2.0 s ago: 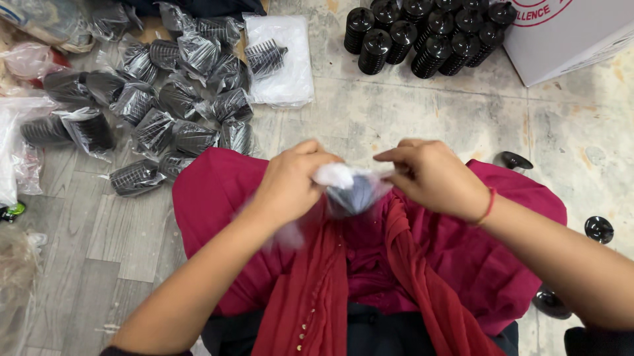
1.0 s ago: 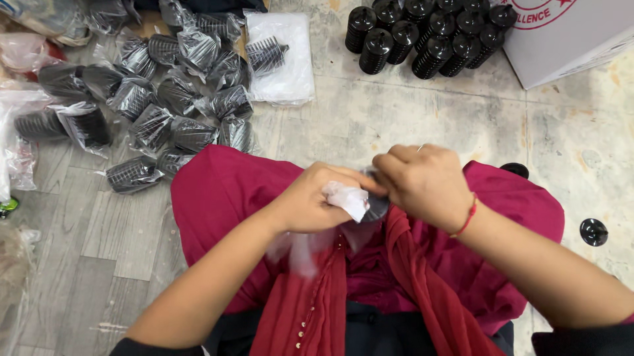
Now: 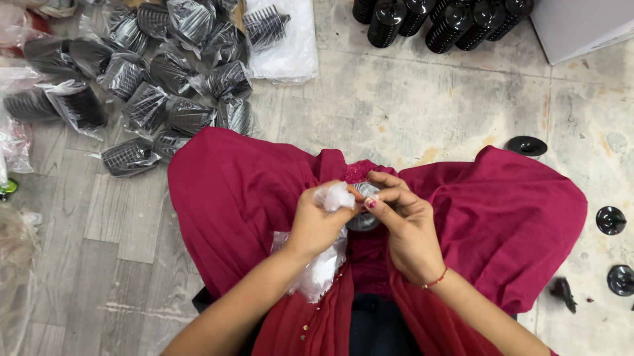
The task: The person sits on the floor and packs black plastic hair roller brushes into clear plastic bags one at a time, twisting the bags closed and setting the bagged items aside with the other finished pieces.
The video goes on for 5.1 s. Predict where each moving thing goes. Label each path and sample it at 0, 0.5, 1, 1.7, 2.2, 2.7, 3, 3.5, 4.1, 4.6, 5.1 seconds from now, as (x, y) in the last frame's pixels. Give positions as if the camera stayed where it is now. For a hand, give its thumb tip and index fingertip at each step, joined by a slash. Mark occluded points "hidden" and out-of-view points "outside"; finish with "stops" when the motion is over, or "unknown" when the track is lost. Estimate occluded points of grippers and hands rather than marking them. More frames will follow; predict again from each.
black roller brush in clear bag: (364, 208) (362, 208) (356, 214) (358, 228) (369, 235) (362, 239) (370, 224) (369, 231) (369, 228) (366, 228) (351, 245)
bunch of clear plastic bags: (319, 245) (317, 257) (314, 256) (315, 255) (312, 258) (314, 257) (294, 235) (297, 229) (297, 225) (291, 238) (293, 264)
left hand: (352, 206)/(356, 199) (358, 221)/(363, 212) (350, 221)/(358, 214) (359, 214)/(357, 210) (351, 226)/(354, 216) (355, 229)/(354, 220) (359, 222)/(358, 210) (360, 226)/(360, 221) (360, 227)/(361, 223) (350, 243)/(361, 233) (354, 234)/(362, 223)
right hand: (373, 204)/(371, 203) (366, 218)/(364, 213) (370, 214)/(357, 196) (381, 206)/(376, 195) (361, 237)/(364, 213) (367, 234)/(365, 229) (363, 227)/(363, 221) (374, 218)/(369, 218) (382, 214)/(378, 217) (382, 210)/(383, 210) (376, 234)/(371, 236)

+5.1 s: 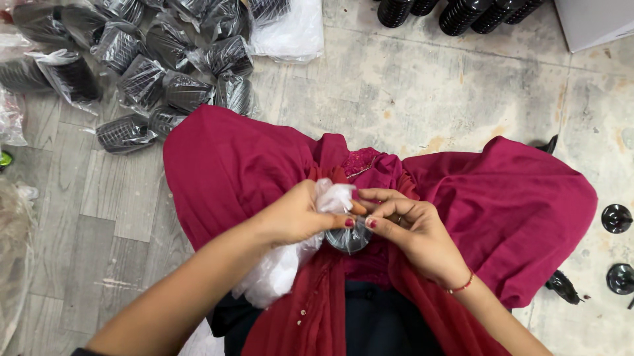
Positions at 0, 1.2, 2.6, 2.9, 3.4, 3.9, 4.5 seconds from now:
black roller brush in clear bag: (349, 233) (337, 238) (307, 120) outside hidden hidden hidden
bunch of clear plastic bags: (289, 249) (284, 251) (206, 144) (141, 137) (373, 238) (442, 176) (364, 177)
left hand: (353, 222)/(362, 211) (336, 224)/(342, 216) (279, 108)/(274, 98) (193, 63)/(177, 40) (403, 182)/(425, 175) (464, 120)/(469, 107) (373, 126)/(370, 133)
right hand: (375, 223)/(370, 225) (353, 236)/(351, 224) (413, 171)/(421, 148) (502, 174)/(504, 165) (358, 261)/(348, 235) (447, 204)/(431, 204) (534, 103)/(548, 89)

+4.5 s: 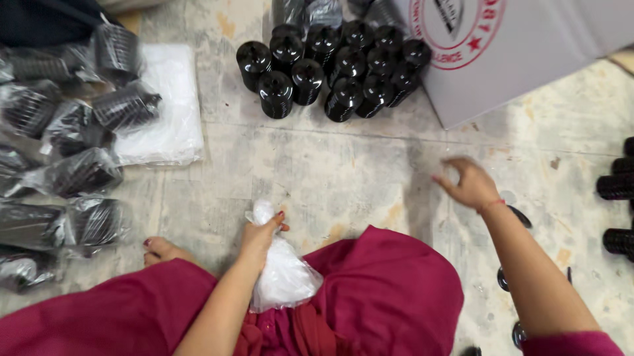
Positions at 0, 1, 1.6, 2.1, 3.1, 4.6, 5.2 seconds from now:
bunch of clear plastic bags: (279, 265) (284, 275) (211, 271) (226, 265) (241, 255) (241, 301) (247, 313)
black plastic roller brush: (374, 96) (344, 139) (252, 259) (222, 254) stops
black plastic roller brush: (343, 99) (306, 124) (232, 219) (239, 215) (256, 195) (297, 203) (297, 203)
black plastic roller brush: (403, 83) (360, 115) (266, 214) (268, 211) (311, 171) stops
black plastic roller brush: (379, 65) (338, 109) (243, 185) (247, 171) stops
black plastic roller brush: (348, 65) (317, 83) (231, 151) (229, 141) stops
black plastic roller brush: (413, 56) (349, 86) (280, 129) stops
left hand: (283, 208)/(283, 214) (284, 218)/(289, 222) (191, 209)/(186, 200) (248, 207)/(236, 189) (260, 210)/(238, 181) (214, 248)/(226, 234) (235, 266)/(157, 246)
right hand: (428, 174)/(439, 158) (359, 85)/(358, 64) (245, 178)/(242, 151) (265, 216)/(266, 181) (284, 200)/(273, 173) (261, 262)/(263, 257) (268, 265)/(267, 261)

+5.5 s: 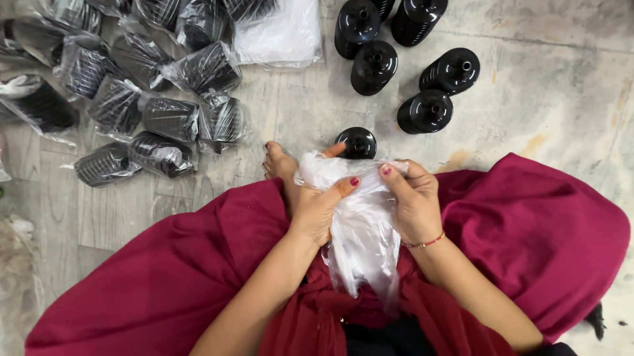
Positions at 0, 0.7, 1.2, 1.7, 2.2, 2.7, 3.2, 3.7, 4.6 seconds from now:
bunch of clear plastic bags: (352, 222) (343, 219) (317, 250) (330, 191) (324, 186) (307, 190) (268, 182) (273, 183) (255, 174)
single clear plastic bag: (376, 213) (370, 211) (375, 241) (354, 171) (351, 161) (358, 228) (353, 161) (356, 168) (355, 144)
black plastic roller brush: (356, 144) (356, 144) (356, 144) (356, 144) (352, 148) (376, 255) (367, 191) (355, 172) (363, 139)
left hand: (358, 181)/(342, 149) (334, 162)/(279, 143) (336, 194)/(336, 178) (338, 134)/(321, 120) (347, 130)/(342, 128) (346, 168)/(344, 166) (326, 179)/(330, 172) (328, 181)/(337, 171) (319, 164)/(330, 151)
right hand: (386, 170)/(382, 166) (398, 161)/(394, 168) (402, 181)/(405, 179) (384, 127)/(387, 134) (377, 145)/(363, 149) (371, 185)/(373, 197) (396, 162)/(402, 167) (386, 175)/(389, 138) (389, 157)/(383, 149)

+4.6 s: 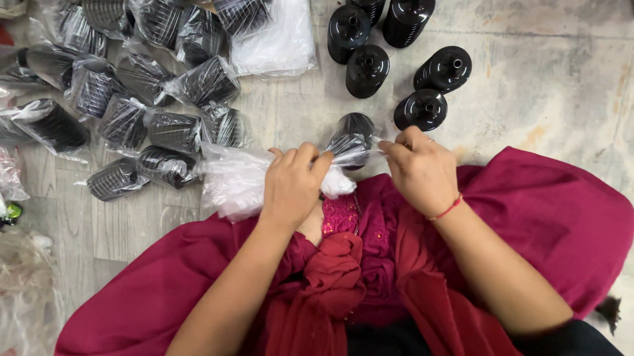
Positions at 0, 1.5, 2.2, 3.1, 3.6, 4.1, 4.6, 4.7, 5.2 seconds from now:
bunch of clear plastic bags: (258, 181) (279, 187) (293, 188) (294, 188) (288, 184) (245, 170) (295, 201) (303, 200) (303, 208)
single clear plastic bag: (354, 146) (338, 170) (347, 169) (349, 182) (349, 167) (352, 156) (375, 102) (343, 144) (351, 178)
black plastic roller brush: (353, 140) (346, 171) (349, 170) (348, 178) (348, 164) (353, 161) (361, 124) (343, 150) (350, 181)
left hand: (319, 168)/(329, 154) (327, 183)/(346, 165) (338, 180)/(351, 168) (348, 192)/(360, 187) (341, 177)/(350, 168) (315, 172)/(326, 158) (302, 156)/(315, 154) (311, 160)/(318, 144) (345, 170)/(346, 161)
right hand: (388, 157)/(382, 150) (354, 176)/(353, 174) (365, 175)/(353, 157) (368, 179)/(355, 178) (359, 184)/(351, 163) (371, 157)/(365, 151) (388, 151)/(382, 155) (380, 144)/(378, 145) (368, 156)/(371, 155)

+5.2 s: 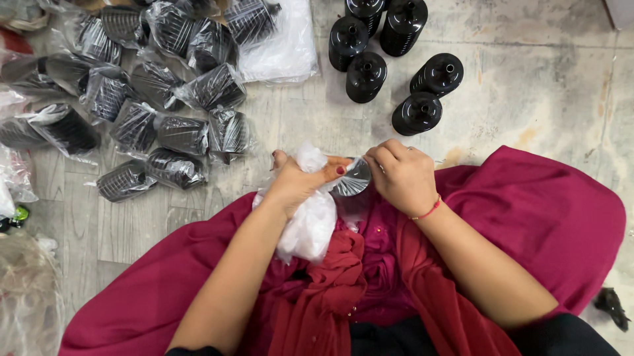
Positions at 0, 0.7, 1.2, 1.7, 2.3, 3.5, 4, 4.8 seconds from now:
bunch of clear plastic bags: (305, 210) (306, 206) (317, 213) (326, 216) (327, 218) (322, 222) (323, 215) (299, 205)
single clear plastic bag: (351, 180) (351, 173) (341, 158) (363, 170) (360, 175) (359, 185) (360, 186) (357, 179)
black plastic roller brush: (351, 178) (351, 172) (339, 155) (363, 169) (360, 174) (359, 185) (360, 186) (356, 179)
left hand: (345, 172)/(346, 164) (336, 176)/(342, 164) (350, 178)/(346, 170) (349, 178)/(360, 166) (360, 191)/(363, 178) (352, 189)/(359, 183) (354, 182)/(354, 177) (349, 183)/(355, 173)
right hand: (367, 158)/(371, 157) (369, 164)/(361, 152) (366, 172)/(365, 164) (388, 176)/(380, 172) (373, 180)/(379, 174) (374, 182)/(369, 176) (373, 189)/(368, 188) (370, 185)/(359, 170)

